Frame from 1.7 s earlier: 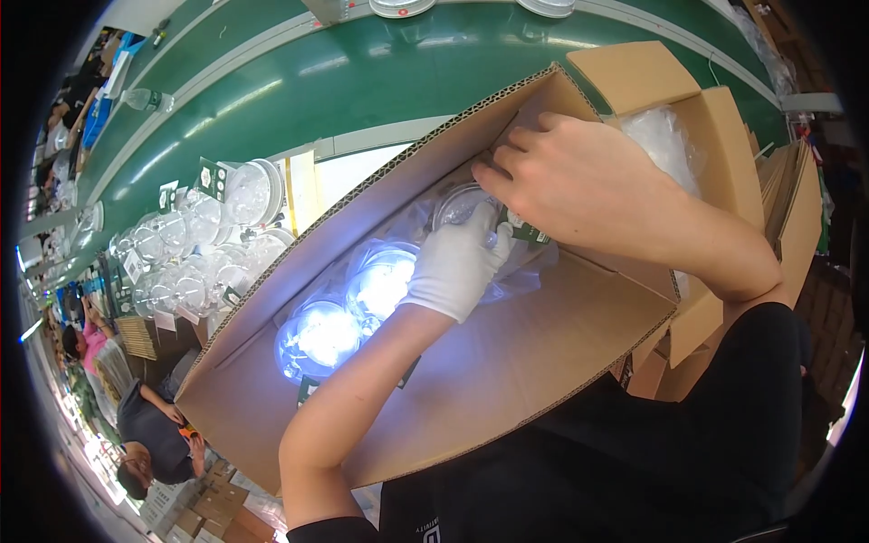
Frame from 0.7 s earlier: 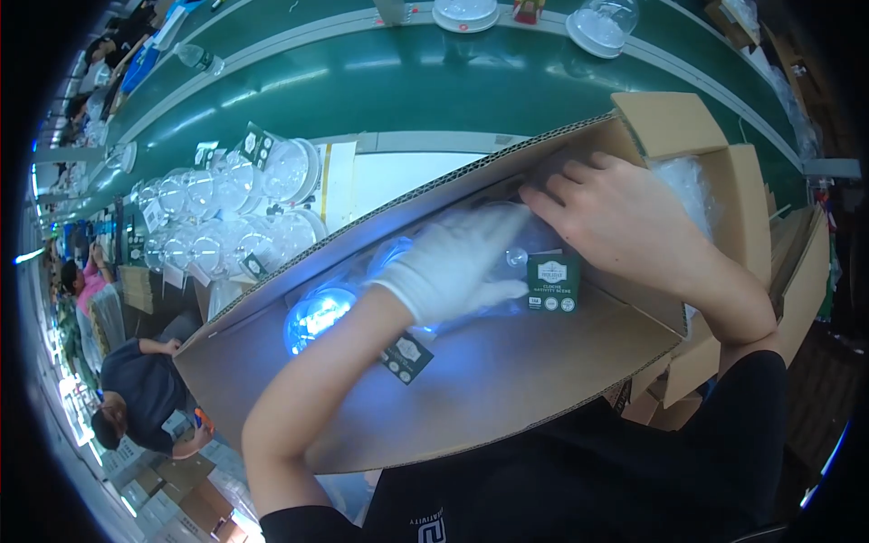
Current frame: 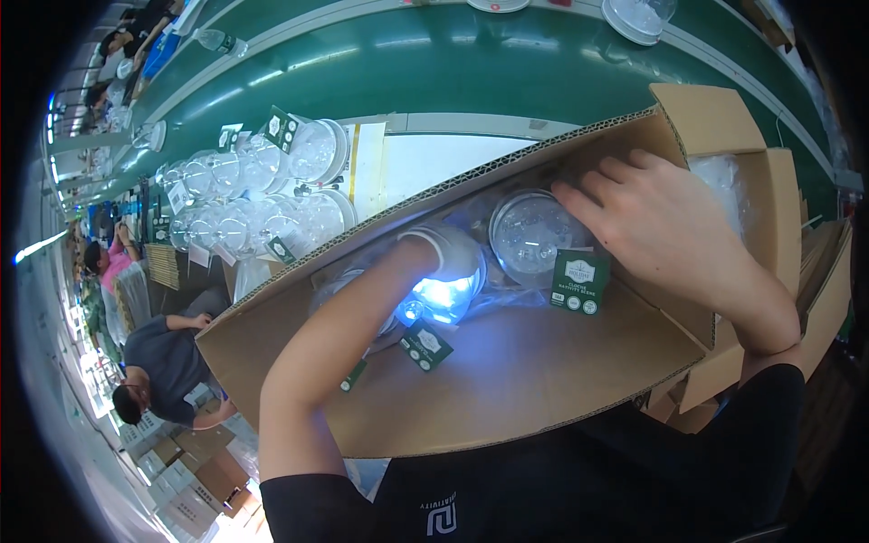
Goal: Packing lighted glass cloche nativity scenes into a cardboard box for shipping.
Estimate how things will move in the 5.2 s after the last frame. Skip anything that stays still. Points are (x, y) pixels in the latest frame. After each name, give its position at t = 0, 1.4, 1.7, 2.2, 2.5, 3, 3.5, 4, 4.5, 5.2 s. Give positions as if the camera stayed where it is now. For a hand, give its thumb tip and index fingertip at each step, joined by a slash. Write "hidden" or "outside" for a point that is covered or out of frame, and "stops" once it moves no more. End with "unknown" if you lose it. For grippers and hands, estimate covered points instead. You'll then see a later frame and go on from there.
long cardboard box: (462, 292) (470, 292) (476, 291) (474, 285) (466, 272) (457, 255) (454, 258) (444, 281) (449, 283) (451, 217)
glass cloche with green tag: (445, 282) (450, 271) (454, 261) (449, 265) stops
left hand: (468, 270)/(464, 263) (516, 198)/(517, 193) (469, 274)/(464, 256) (466, 289)/(461, 260) (451, 281)/(464, 268) (317, 441)/(324, 399) (271, 443)/(273, 414) (274, 444)/(308, 440) (294, 446)/(311, 443) (248, 391)/(258, 377)
right hand: (605, 213)/(596, 194) (600, 212)/(569, 183) (603, 213)/(579, 185) (607, 212)/(584, 185) (604, 205)/(580, 184) (513, 450)/(521, 419) (483, 444)/(500, 403) (484, 431)/(510, 403) (483, 433)/(509, 413) (739, 255)/(771, 240)

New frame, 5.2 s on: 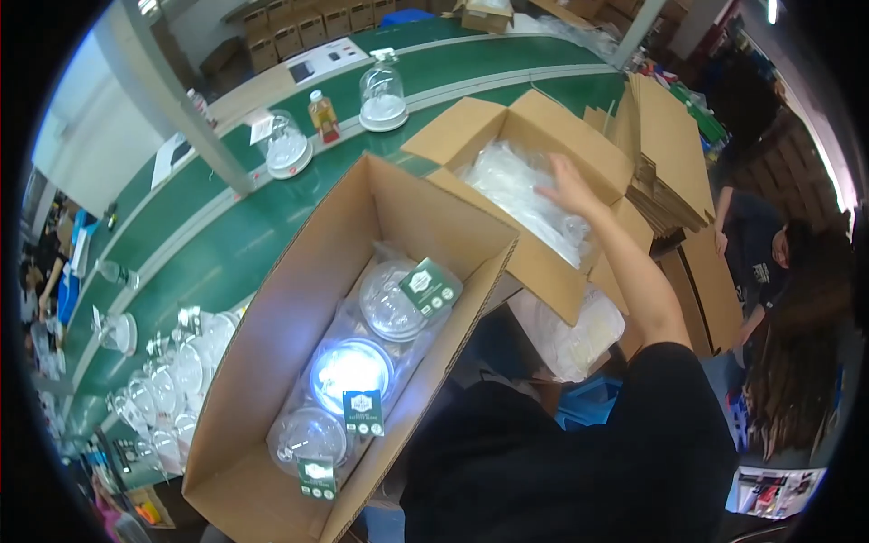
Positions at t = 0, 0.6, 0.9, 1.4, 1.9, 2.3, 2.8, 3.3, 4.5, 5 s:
long cardboard box: (346, 353) (334, 347) (323, 379) stops
clear plastic bag: (523, 190) (525, 192) (536, 131) (256, 363) (243, 432) (249, 421) (305, 396) (324, 391) (332, 387) (293, 375)
left hand: outside outside outside/(255, 516) (259, 439)/(254, 461) (181, 513)/(187, 532) (177, 522)/(176, 532) (285, 529)/(284, 531) (271, 474)/(270, 440) (311, 471)/(273, 438) (261, 483)/(260, 476)
right hand: (536, 187)/(547, 153) (560, 204)/(560, 196) (563, 115)/(557, 110) (206, 294)/(220, 301) (357, 303)/(338, 278) (426, 264)/(402, 222) (401, 275)/(378, 237) (375, 300)/(359, 286) (401, 297)/(363, 281) (360, 256)/(349, 251)

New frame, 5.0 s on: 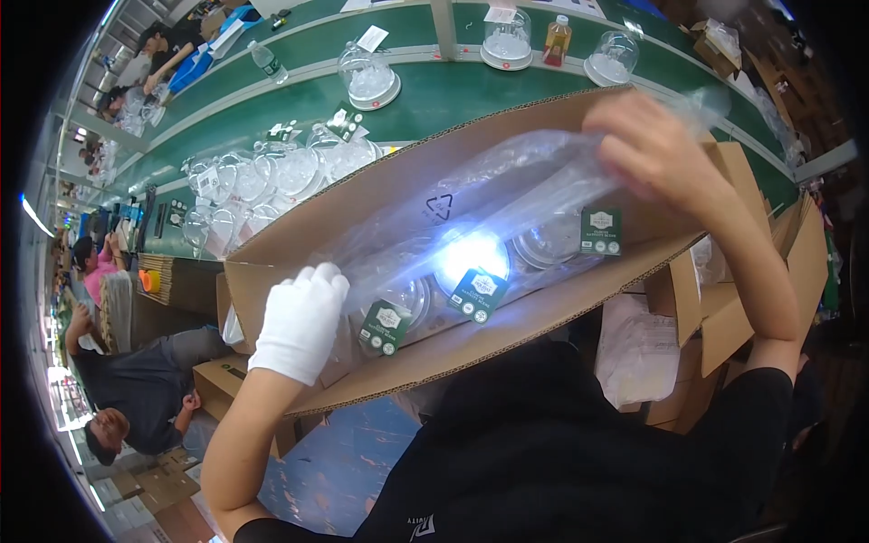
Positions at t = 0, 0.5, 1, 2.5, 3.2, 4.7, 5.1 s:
long cardboard box: (462, 251) (462, 251) (462, 251) (462, 251) (371, 273) hidden (692, 471)
clear plastic bag: (468, 217) (475, 257) (473, 259) (478, 260) hidden hidden hidden
glass cloche with white-backed tag: (367, 76) (367, 76) (367, 76) (367, 76) hidden (577, 90) (563, 84)
left hand: (328, 301)/(333, 293) (377, 329)/(367, 272) (367, 332)/(354, 256) (364, 373)/(349, 308) (306, 415)/(292, 391) (571, 61)/(566, 54) (525, 34)/(523, 28)
right hand: (614, 163)/(614, 152) (597, 236)/(568, 191) (599, 212)/(564, 173) (520, 384)/(522, 325) outside/(496, 16) unknown

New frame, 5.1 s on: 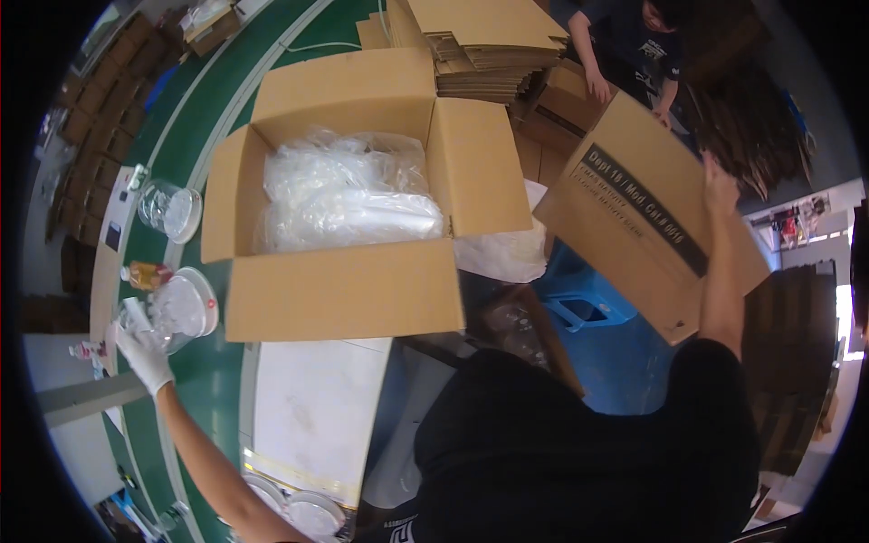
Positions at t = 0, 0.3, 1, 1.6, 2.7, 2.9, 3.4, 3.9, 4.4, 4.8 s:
long cardboard box: (649, 217) (606, 213) (592, 245) (528, 273) stops
glass cloche with white-backed tag: (179, 307) (201, 394) (285, 453) (274, 469) (274, 463) (279, 455) (276, 461) (283, 450) (289, 431) (277, 459)
left hand: (134, 338)/(129, 333) (150, 417)/(145, 412) (255, 444)/(249, 443) (253, 433)/(241, 433) (259, 442)/(241, 434) (255, 424)/(256, 414) (278, 463)/(261, 457) (295, 409)/(283, 401) (319, 376)/(303, 367) (338, 448)/(311, 442)
right hand: (700, 150)/(703, 160) (653, 172)/(654, 180) (610, 215)/(613, 212) (339, 422)/(298, 384) (325, 428)/(296, 403) (329, 424)/(296, 402) (333, 419)/(283, 393) (323, 420)/(287, 399) (328, 421)/(297, 402) (330, 420)/(281, 397)

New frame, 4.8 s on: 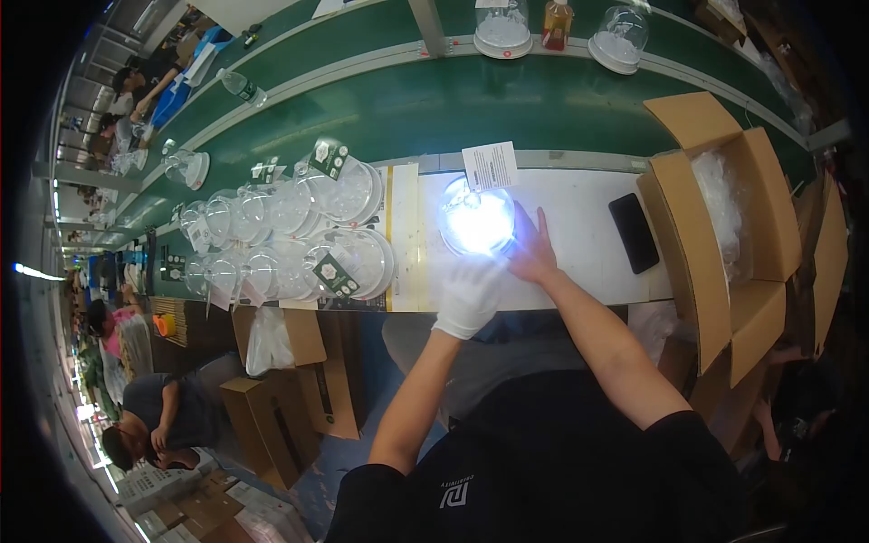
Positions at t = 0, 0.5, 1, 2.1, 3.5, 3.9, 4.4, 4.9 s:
left hand: (497, 283)/(508, 254) (437, 202)/(446, 190) (471, 170)/(493, 185) (509, 199)/(506, 202) (509, 234)/(442, 215) (497, 213)/(464, 180) (492, 180)/(488, 177) (468, 207)/(451, 189)

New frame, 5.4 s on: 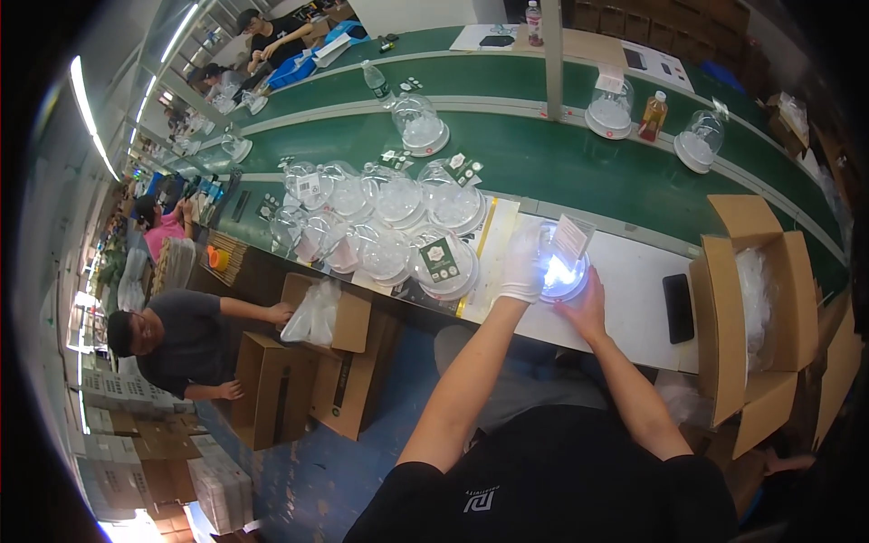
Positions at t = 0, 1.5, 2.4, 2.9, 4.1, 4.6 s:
glass cloche with white-backed tag: (557, 262) (525, 198) (531, 206) (549, 203) stops
glass cloche with green tag: (420, 125) (420, 125) (420, 125) (420, 125) (669, 261) (595, 309)
left hand: (547, 237)/(543, 223) (519, 172)/(520, 170) (530, 189)/(537, 176) (572, 205)/(570, 157) (627, 203)/(615, 201) (563, 269)/(554, 267)
right hand: (555, 306)/(591, 264) (537, 270)/(559, 234) (590, 309)/(609, 285) (588, 312)/(606, 289) (648, 325)/(636, 304) (590, 342)/(593, 320)

